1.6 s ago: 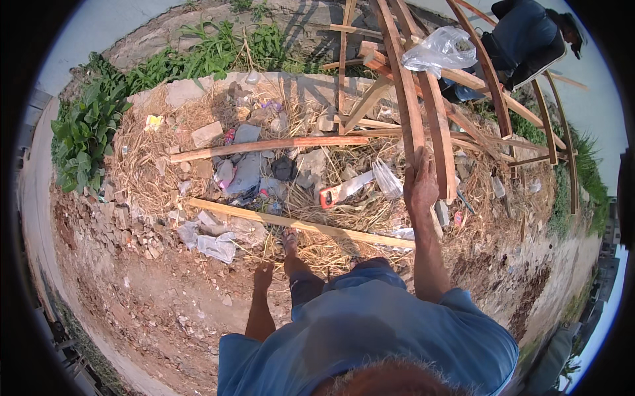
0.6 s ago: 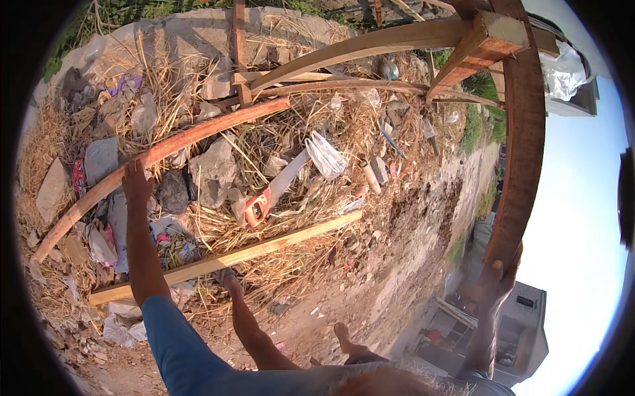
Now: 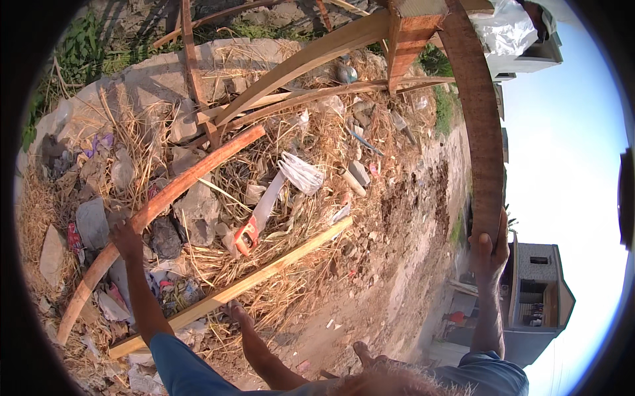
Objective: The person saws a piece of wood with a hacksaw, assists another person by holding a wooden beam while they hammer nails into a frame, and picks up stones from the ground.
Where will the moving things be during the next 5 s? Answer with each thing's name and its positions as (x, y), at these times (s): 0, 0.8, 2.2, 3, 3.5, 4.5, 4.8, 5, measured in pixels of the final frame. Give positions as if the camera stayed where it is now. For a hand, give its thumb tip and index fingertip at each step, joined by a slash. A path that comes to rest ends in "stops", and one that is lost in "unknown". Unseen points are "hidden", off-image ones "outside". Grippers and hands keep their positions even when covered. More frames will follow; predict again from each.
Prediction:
long reddish wooden plank: (136, 224) (244, 369) (496, 322) (503, 257) (509, 246) (509, 190) (507, 177) (502, 168)
left hand: (135, 238)/(125, 221) outside/(211, 386) (453, 314)/(462, 299) (412, 246)/(405, 238) (414, 243)/(406, 238) (440, 196)/(436, 195) (458, 177)/(454, 173) (463, 173)/(459, 168)
right hand: (487, 234)/(501, 211) (487, 231)/(483, 202) (520, 345)/(521, 336) (521, 258)/(519, 258) (521, 247)/(520, 242) unknown

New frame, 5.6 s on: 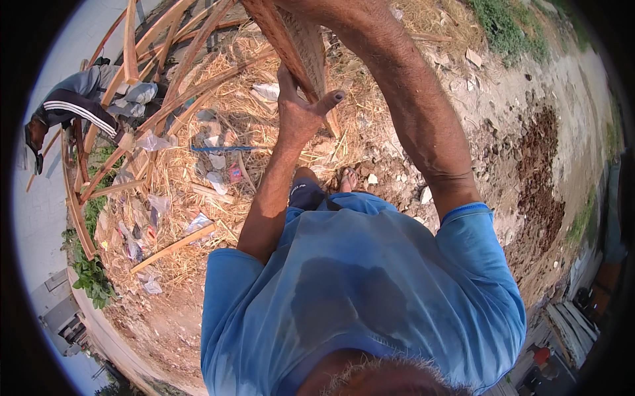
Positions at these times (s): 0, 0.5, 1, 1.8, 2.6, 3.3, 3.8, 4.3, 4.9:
long reddish wooden plank: (303, 54) (205, 74) (266, 31) (227, 104) (262, 164) (280, 161) (258, 199) (263, 202) (274, 208)
small pale angular stone: hidden hidden hidden hidden (368, 76) (368, 76) (358, 121) (360, 125) (374, 141)
left hand: (335, 95)/(291, 60) (220, 76)/(214, 75) (226, 15)/(218, 22) (225, 106)/(225, 111) (225, 187)/(184, 195) (267, 155)/(260, 157) (343, 161)/(339, 161) (346, 161)/(340, 159) (352, 163)/(341, 156)
right hand: outside outside outside outside (315, 0)/outside (358, 130)/(357, 127) (364, 130)/(363, 116) (367, 136)/(367, 129) (356, 129)/(358, 127)

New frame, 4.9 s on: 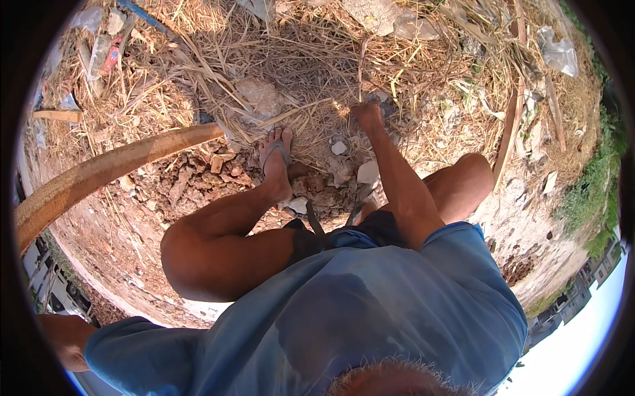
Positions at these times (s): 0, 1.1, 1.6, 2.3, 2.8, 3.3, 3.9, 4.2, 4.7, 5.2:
long reddish wooden plank: (97, 173) (104, 202) (99, 203) (105, 209) (109, 213) (110, 203) (113, 191) (96, 199) (105, 209) (108, 204)
right hand: (361, 105)/(368, 106) (372, 92)/(368, 95) (373, 106)/(370, 106) (373, 112)/(374, 100) (362, 107)/(371, 96) (362, 107)/(365, 102) (363, 109)/(372, 105) (362, 103)/(372, 100) (367, 102)/(370, 102) (364, 94)/(371, 104)

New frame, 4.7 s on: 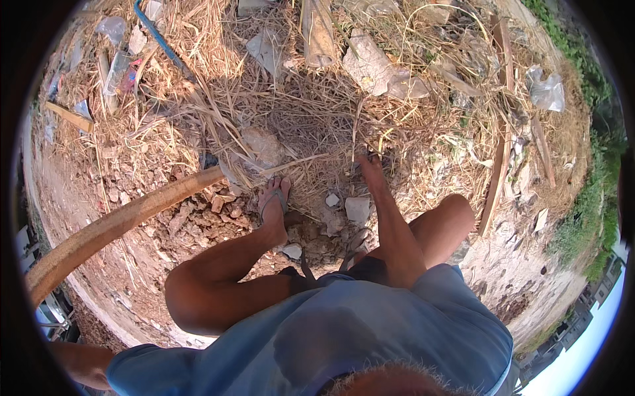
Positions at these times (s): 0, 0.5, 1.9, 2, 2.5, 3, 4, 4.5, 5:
long reddish wooden plank: (109, 227) (113, 223) (103, 204) (108, 210) (114, 212) (129, 198) (134, 198) (131, 205) hidden
large whitish concrete chunk: hidden (355, 167) (340, 177) (340, 177) (343, 171) (435, 156) (474, 128) stops
left hand: (293, 216)/(286, 182) (297, 217)/(288, 180) (288, 215)/(284, 186) (288, 214)/(284, 185) (293, 198)/(283, 183) (292, 194)/(283, 181) (289, 188)/(280, 179) (283, 185)/(275, 180) unknown
right hand: (359, 157)/(362, 156) (357, 150)/(363, 158) (252, 125)/(265, 103) (283, 132)/(289, 116) (348, 178)/(362, 151) (443, 156)/(447, 142) (397, 183)/(398, 183) (334, 164)/(340, 155) (378, 175)/(385, 169)

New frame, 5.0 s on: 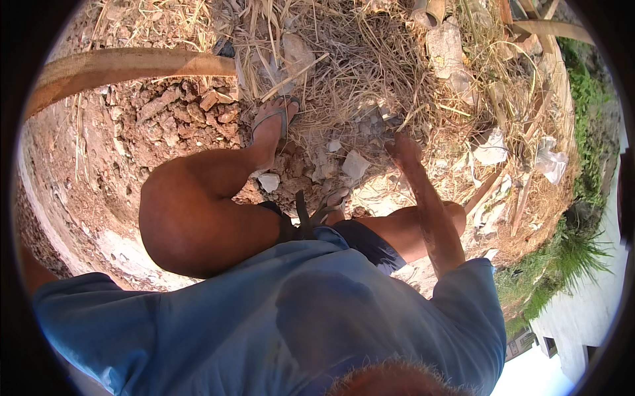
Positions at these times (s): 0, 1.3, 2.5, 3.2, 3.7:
long reddish wooden plank: hidden (138, 41) (115, 42) (110, 54) (115, 45)
flat squarish stone: hidden (415, 183) (438, 192) stops
right hand: (388, 145)/(396, 143) (422, 179)/(430, 171) (365, 112)/(370, 115) (382, 147)/(388, 146) (359, 127)/(362, 129)

